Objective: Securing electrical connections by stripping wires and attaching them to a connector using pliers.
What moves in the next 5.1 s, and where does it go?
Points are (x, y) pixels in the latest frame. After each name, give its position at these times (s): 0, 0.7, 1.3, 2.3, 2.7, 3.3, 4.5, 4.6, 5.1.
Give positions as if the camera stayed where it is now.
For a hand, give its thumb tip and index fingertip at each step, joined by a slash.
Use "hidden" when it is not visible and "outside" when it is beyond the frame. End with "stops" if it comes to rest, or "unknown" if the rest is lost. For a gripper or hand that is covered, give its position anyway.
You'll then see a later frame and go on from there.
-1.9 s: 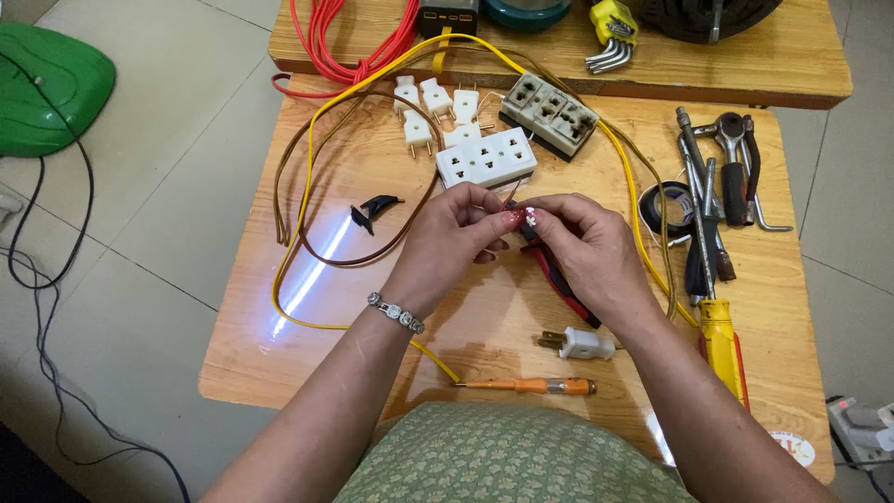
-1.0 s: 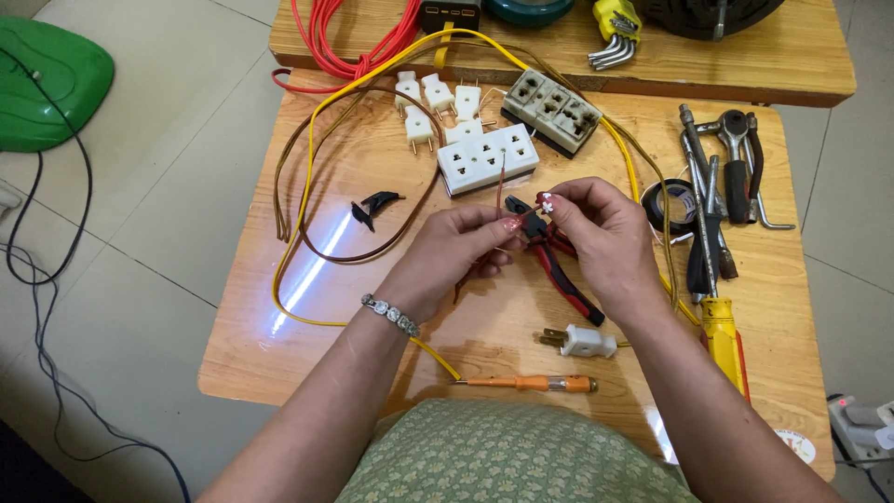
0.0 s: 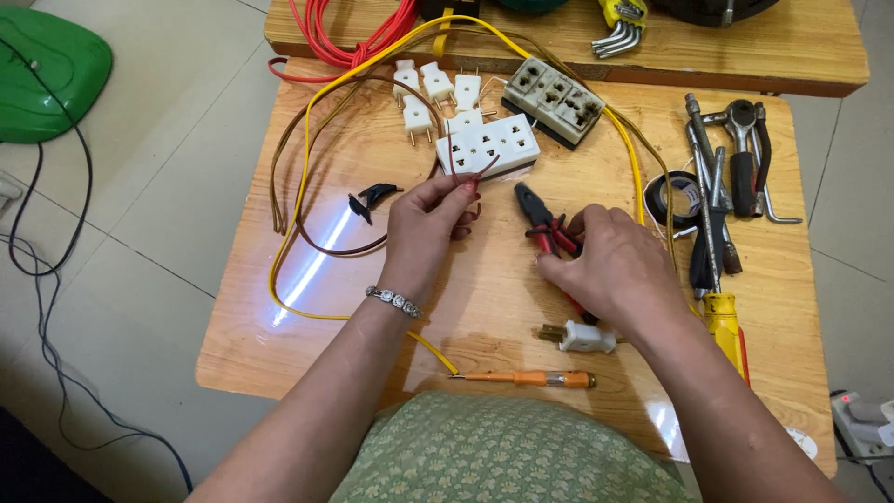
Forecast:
red and black pliers: (553, 240) (556, 232) (539, 220) (542, 218) (547, 220) (543, 225) (540, 229) stops
short brown two-core wire: (458, 189) (466, 185) (487, 173) (496, 175) (498, 169) (492, 181) (499, 195) stops
left hand: (470, 191)/(470, 182) (479, 185)/(477, 183) (504, 183)/(503, 179) (511, 188)/(511, 187) (508, 173)/(509, 186) (507, 193)/(511, 197) (494, 195)/(492, 198) (496, 199)/(492, 200) (495, 197)/(488, 204)
right hand: (550, 264)/(581, 239) (544, 249)/(527, 231) (532, 243)/(515, 230) (543, 251)/(539, 243) (543, 248)/(544, 251) (539, 266)/(540, 260) (534, 264)/(538, 266) (531, 263)/(533, 267) (529, 261)/(532, 269)

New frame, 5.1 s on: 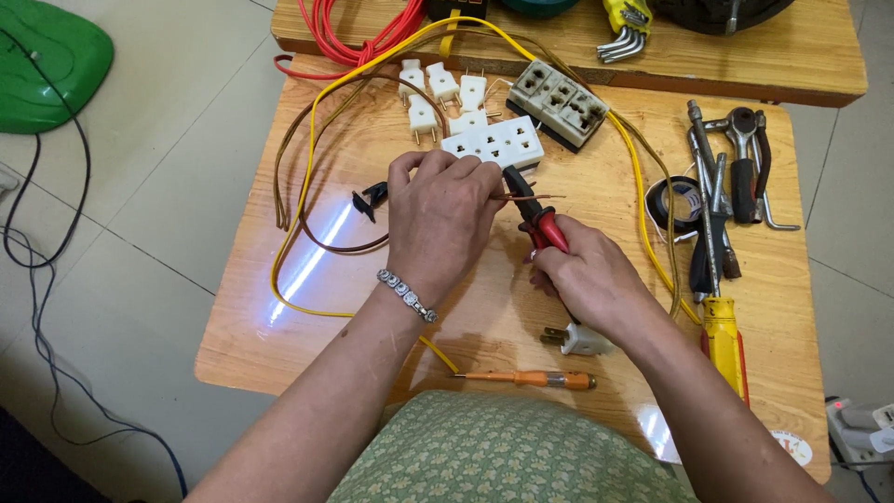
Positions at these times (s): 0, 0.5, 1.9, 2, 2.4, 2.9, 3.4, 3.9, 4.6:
short brown two-core wire: (503, 197) (507, 198) (491, 176) (489, 175) (489, 182) (494, 180) (495, 173) (503, 174) (508, 174)
left hand: (500, 196)/(493, 202) (499, 193)/(495, 199) (491, 185)/(501, 219) (491, 184)/(502, 215) (508, 196)/(505, 188) (497, 184)/(503, 184) (501, 179)/(510, 195) (514, 180)/(515, 186) (505, 182)/(516, 205)
right hand: (533, 261)/(535, 269) (534, 265)/(541, 264) (529, 259)/(530, 263) (530, 257)/(528, 262) (533, 248)/(532, 249) (532, 251)/(530, 252) (528, 252)/(531, 260) (531, 251)/(533, 259) (534, 249)/(535, 252)

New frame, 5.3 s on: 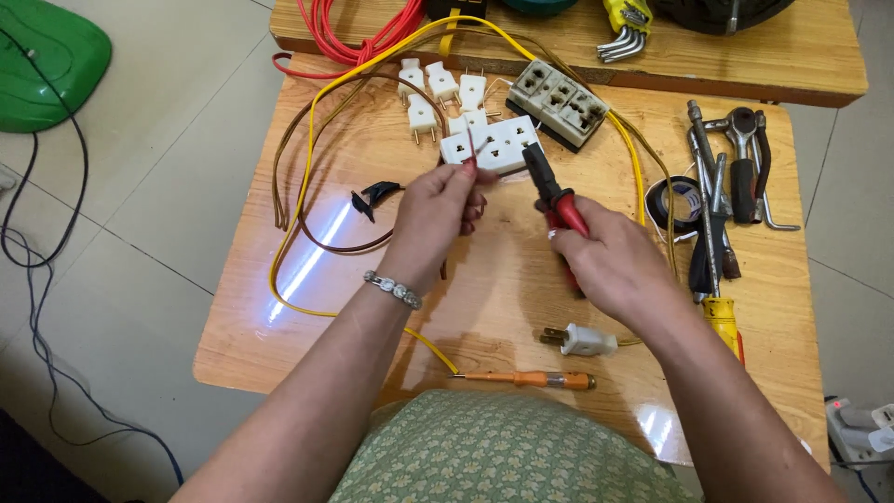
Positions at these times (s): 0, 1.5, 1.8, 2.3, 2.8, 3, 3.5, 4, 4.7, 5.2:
red and black pliers: (562, 212) (567, 233) (549, 231) (543, 229) (534, 232) stops
short brown two-core wire: (467, 189) (470, 211) stops
left hand: (469, 168)/(493, 178) (485, 190)/(484, 172) stops
right hand: (552, 249)/(554, 239) (574, 213)/(545, 233) (538, 251)/(524, 234) (535, 262)/(529, 264) (533, 273)/(531, 266) (533, 272)/(529, 262) (531, 274)/(531, 261) (531, 271)/(530, 260) (532, 270)/(531, 251) (532, 270)/(531, 253)

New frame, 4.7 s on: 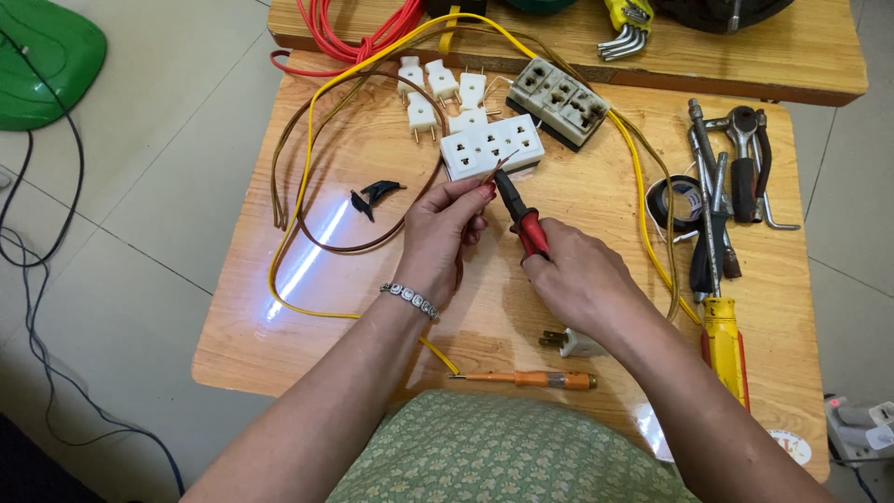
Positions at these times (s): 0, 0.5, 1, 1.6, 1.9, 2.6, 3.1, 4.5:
red and black pliers: (531, 232) (531, 231) (529, 231) (529, 232) (524, 232) (523, 231) (523, 231) (577, 206)
left hand: (493, 190)/(484, 186) (492, 187)/(483, 184) (489, 187)/(482, 184) (490, 190)/(482, 185) (494, 190)/(485, 185) (496, 193)/(487, 186) (496, 196)/(486, 186) (467, 199)/(464, 179)
right hand: (533, 270)/(531, 251) (533, 270)/(531, 252) (532, 274)/(531, 257) (529, 263)/(529, 254) (518, 257)/(522, 249) (516, 254)/(521, 252) (515, 252)/(519, 249) (551, 234)/(552, 228)

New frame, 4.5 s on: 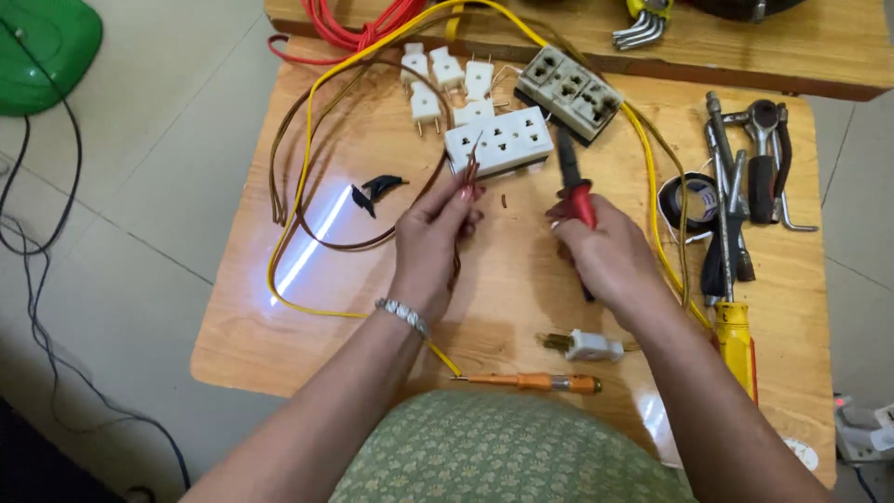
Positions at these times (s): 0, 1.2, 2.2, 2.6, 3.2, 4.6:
red and black pliers: (580, 201) (531, 225) (530, 223) (530, 221) (532, 221) (536, 228)
right hand: (552, 230)/(554, 224) (527, 259)/(527, 252) (527, 259)/(525, 245) (524, 261)/(524, 245) (525, 260)/(527, 249) (528, 264)/(528, 256)

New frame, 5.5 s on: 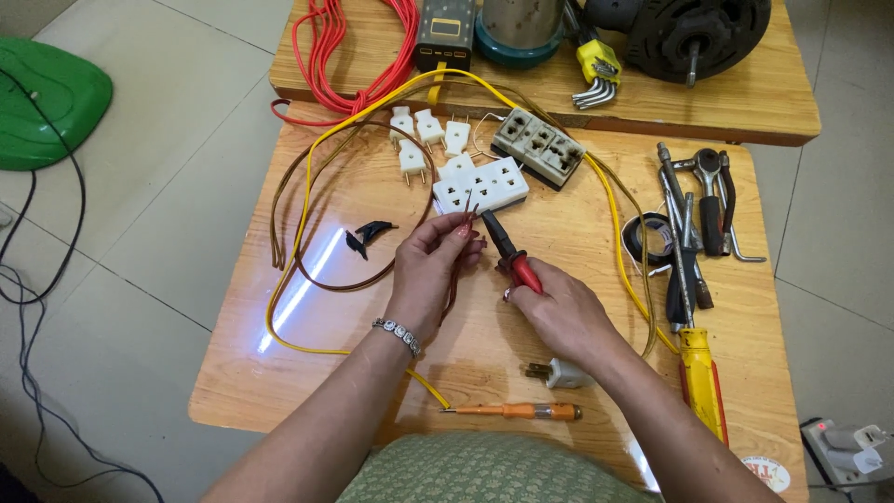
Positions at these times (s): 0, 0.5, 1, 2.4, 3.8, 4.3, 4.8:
short brown two-core wire: (458, 256) (459, 264) (459, 262) (458, 259) (477, 231) (480, 222) (478, 220)
left hand: (466, 229)/(467, 217) (466, 231)/(467, 221) (467, 233)/(470, 223) (470, 230)/(469, 213) (484, 225)/(484, 212) stops

